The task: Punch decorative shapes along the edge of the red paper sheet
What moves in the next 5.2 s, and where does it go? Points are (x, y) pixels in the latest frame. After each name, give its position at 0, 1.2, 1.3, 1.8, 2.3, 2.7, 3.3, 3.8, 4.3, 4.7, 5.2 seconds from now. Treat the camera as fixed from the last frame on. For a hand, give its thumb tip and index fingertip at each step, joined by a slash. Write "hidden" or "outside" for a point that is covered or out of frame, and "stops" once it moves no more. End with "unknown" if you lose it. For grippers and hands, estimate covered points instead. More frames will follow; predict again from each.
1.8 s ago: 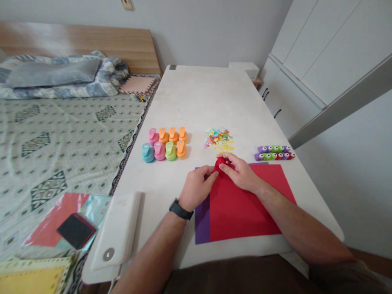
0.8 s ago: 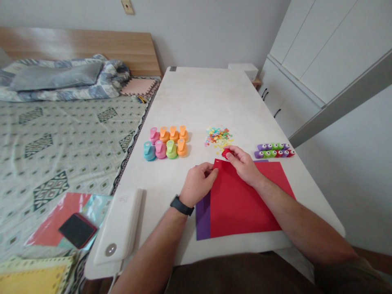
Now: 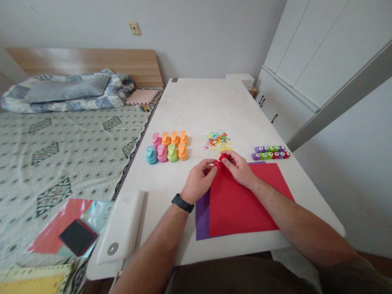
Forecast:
left hand: (219, 168)/(219, 163) (220, 165)/(221, 166) (220, 166)/(221, 166) (220, 167)/(220, 165) (220, 166)/(219, 166) (220, 167)/(219, 167) (218, 168)/(218, 169) (218, 168)/(218, 169) (217, 168)/(218, 169) (212, 162)/(211, 164) (210, 161)/(208, 162)
right hand: (223, 160)/(221, 154) (221, 163)/(221, 155) (221, 163)/(220, 155) (221, 165)/(221, 156) (221, 163)/(221, 155) (221, 164)/(221, 156) (221, 164)/(220, 155) (221, 165)/(218, 165) (222, 163)/(220, 164) stops

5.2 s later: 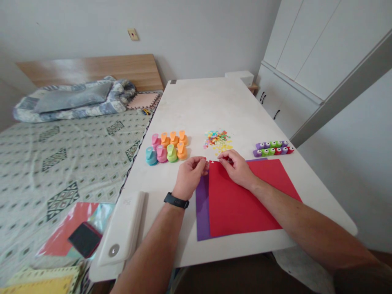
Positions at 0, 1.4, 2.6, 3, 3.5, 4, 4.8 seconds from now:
small red craft punch: (228, 160) (226, 158) (161, 170) (155, 173) (154, 175) (152, 175) hidden
left hand: (208, 159)/(207, 160) (230, 165)/(225, 159) (166, 169)/(160, 173) (159, 173)/(153, 177) (159, 172)/(151, 179) (157, 172)/(149, 177) (175, 161)/(167, 155)
right hand: (222, 160)/(219, 160) (223, 164)/(222, 150) (220, 166)/(219, 155) stops

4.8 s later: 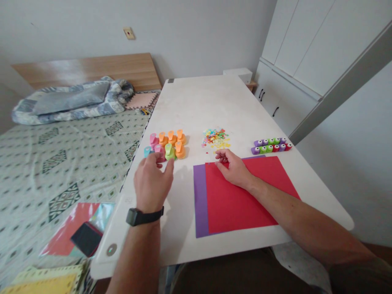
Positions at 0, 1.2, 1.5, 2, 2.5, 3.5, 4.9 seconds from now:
small purple craft punch: (257, 143) (257, 143) (257, 143) (257, 144) (233, 143) (217, 155) (218, 155)
left hand: (172, 159)/(164, 154) (211, 167)/(208, 175) (211, 167)/(207, 176) (211, 168)/(208, 176) (211, 168)/(207, 176) (216, 168)/(215, 175) (216, 167)/(213, 176)
right hand: (217, 163)/(216, 154) (230, 146)/(231, 136) (258, 137)/(257, 130) (255, 145)/(256, 144) (236, 142)/(234, 140) (220, 157)/(220, 153) (220, 159)/(221, 153)

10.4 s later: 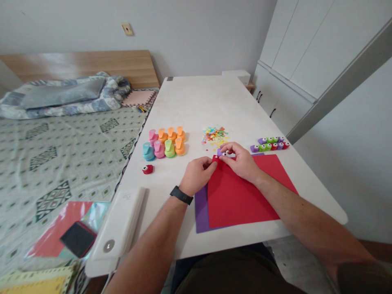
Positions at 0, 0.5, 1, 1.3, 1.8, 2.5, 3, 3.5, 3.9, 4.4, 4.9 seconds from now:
small purple craft punch: (220, 153) (220, 154) (220, 153) (220, 153) (220, 153) (225, 161) (225, 153) (222, 152) (222, 156) stops
right hand: (221, 156)/(221, 153) (222, 158)/(221, 155) (222, 159)/(221, 155) (222, 157)/(221, 153) (221, 158)/(222, 152) (226, 166)/(223, 155) (224, 158)/(222, 150) (223, 158)/(219, 149) (222, 161)/(216, 152) stops

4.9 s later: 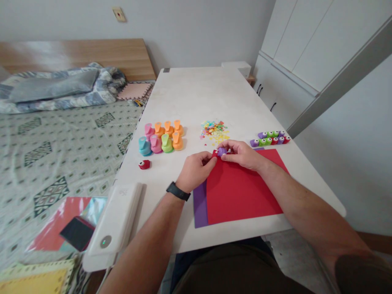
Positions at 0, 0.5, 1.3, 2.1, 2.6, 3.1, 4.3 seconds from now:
small purple craft punch: (222, 152) (221, 152) (222, 151) (221, 152) (220, 153) (221, 148) (229, 138)
left hand: (217, 159)/(215, 165) (217, 158)/(215, 165) (216, 158)/(215, 165) (223, 159)/(215, 163) (223, 159)/(213, 166) (218, 158)/(215, 164) (224, 167)/(222, 171)
right hand: (221, 158)/(218, 151) (221, 159)/(217, 151) (220, 159)/(218, 153) (218, 159)/(218, 154) (218, 160)/(216, 155) (220, 155)/(217, 148) (234, 133)/(225, 137)

